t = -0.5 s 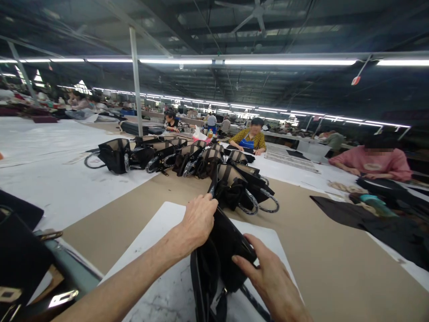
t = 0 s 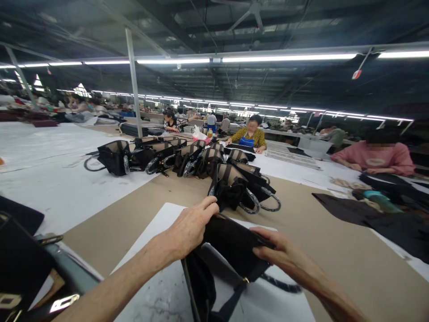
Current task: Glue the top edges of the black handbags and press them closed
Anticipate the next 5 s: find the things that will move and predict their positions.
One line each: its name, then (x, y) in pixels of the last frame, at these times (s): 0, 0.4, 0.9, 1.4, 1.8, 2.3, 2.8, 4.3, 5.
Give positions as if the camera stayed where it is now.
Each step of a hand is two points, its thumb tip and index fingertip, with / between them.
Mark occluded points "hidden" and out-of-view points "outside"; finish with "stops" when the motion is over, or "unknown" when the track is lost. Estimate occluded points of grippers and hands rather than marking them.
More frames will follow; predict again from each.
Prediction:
black handbag with tan panel: (225, 262) (226, 258) (226, 254) (231, 254) (230, 256) (227, 255) (226, 253) (228, 249) (227, 247)
left hand: (199, 224)/(218, 219) (211, 224)/(220, 219) (215, 219)/(220, 219) (220, 223)/(218, 227) (216, 227)/(218, 231) (213, 231)/(216, 234) (213, 229)/(216, 232) (219, 215)/(214, 214) (217, 210)/(215, 212)
right hand: (256, 250)/(243, 236) (255, 244)/(241, 228) (254, 240)/(241, 228) (264, 240)/(254, 227) (268, 248)/(259, 243) (265, 241)/(254, 237) (258, 243)/(250, 246) (257, 227)/(256, 231) (253, 221)/(250, 223)

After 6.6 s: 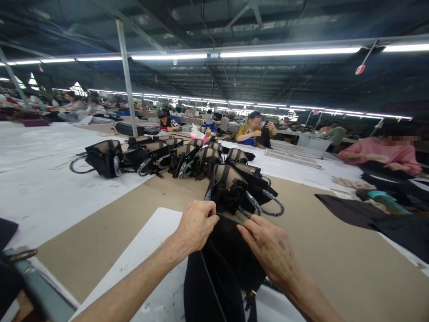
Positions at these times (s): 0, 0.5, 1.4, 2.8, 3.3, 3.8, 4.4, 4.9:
black handbag with tan panel: (221, 266) (220, 266) (220, 268) outside outside outside outside outside
left hand: (214, 218)/(211, 223) (212, 217)/(209, 222) (210, 219)/(216, 210) (192, 319)/(207, 302) outside/(203, 297) (196, 317)/(199, 298) (198, 293)/(200, 302) (204, 302)/(200, 315)
right hand: (240, 225)/(246, 238) (225, 219)/(229, 227) (217, 222)/(220, 225) (285, 274)/(283, 265) (227, 285)/(220, 288) (229, 260)/(234, 277) (235, 255)/(234, 266) (233, 251)/(230, 261)

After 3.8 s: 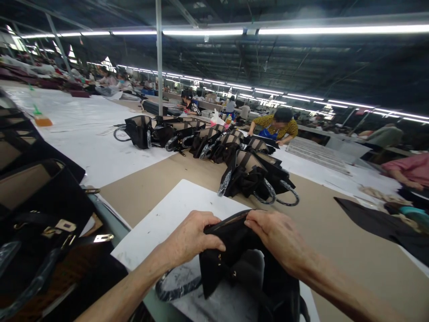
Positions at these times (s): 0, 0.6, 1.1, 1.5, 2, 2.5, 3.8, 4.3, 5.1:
black handbag with tan panel: (248, 265) (252, 264) (254, 266) (253, 266) (251, 265) (258, 260) (241, 257) (239, 256) (239, 268)
left hand: (224, 247)/(225, 238) (225, 234)/(225, 241) (230, 240)/(225, 248) (241, 236)/(236, 225) (242, 220)/(235, 227) (255, 222)/(250, 225) (239, 222)/(230, 232) (238, 221)/(228, 231) (241, 225)/(233, 236)
right hand: (250, 221)/(252, 233) (256, 218)/(255, 225) (255, 215)/(250, 222) (255, 216)/(255, 226) (253, 214)/(253, 224) (278, 234)/(275, 199) (261, 219)/(258, 220) (253, 217)/(261, 225) (246, 225)/(247, 231)

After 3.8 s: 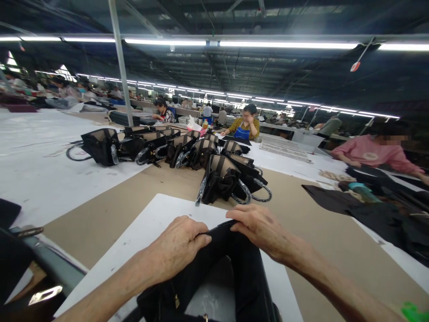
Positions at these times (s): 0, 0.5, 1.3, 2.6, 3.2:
black handbag with tan panel: (211, 276) (209, 275) (208, 291) (213, 303) (244, 311)
left hand: (207, 236)/(197, 251) (205, 235)/(195, 250) (208, 239)/(201, 254) (165, 285)/outside (118, 284)/(135, 272)
right hand: (231, 226)/(230, 227) (223, 226)/(232, 232) (217, 236)/(218, 243) (190, 276)/(183, 294) (237, 265)/(224, 269)

